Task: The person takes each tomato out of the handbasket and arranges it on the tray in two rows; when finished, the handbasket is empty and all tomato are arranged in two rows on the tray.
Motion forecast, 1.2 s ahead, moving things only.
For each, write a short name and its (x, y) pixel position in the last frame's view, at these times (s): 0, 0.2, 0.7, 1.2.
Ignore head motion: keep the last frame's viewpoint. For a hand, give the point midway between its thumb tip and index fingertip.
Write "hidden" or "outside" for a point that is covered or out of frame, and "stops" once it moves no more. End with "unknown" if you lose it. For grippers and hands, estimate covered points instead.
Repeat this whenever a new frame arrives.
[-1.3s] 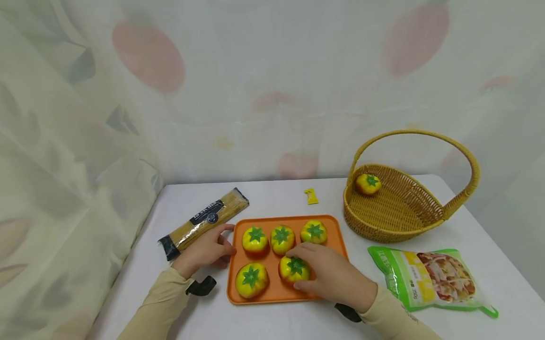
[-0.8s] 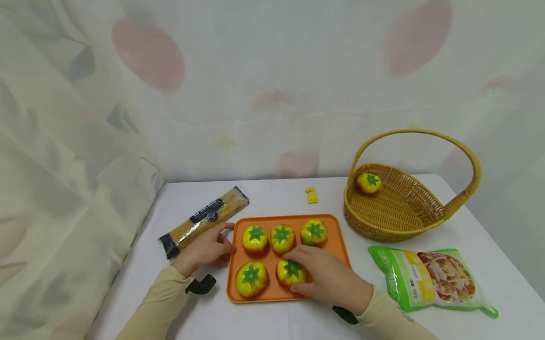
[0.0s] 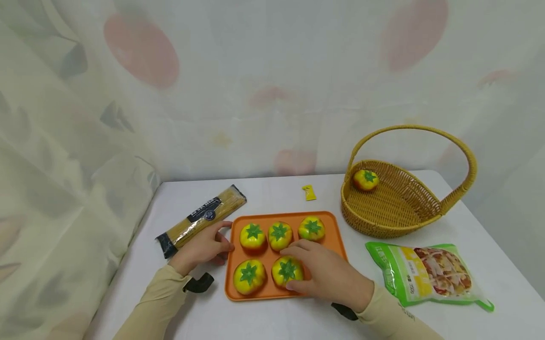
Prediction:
right hand: (276, 272) (279, 269) (312, 229) (355, 184)

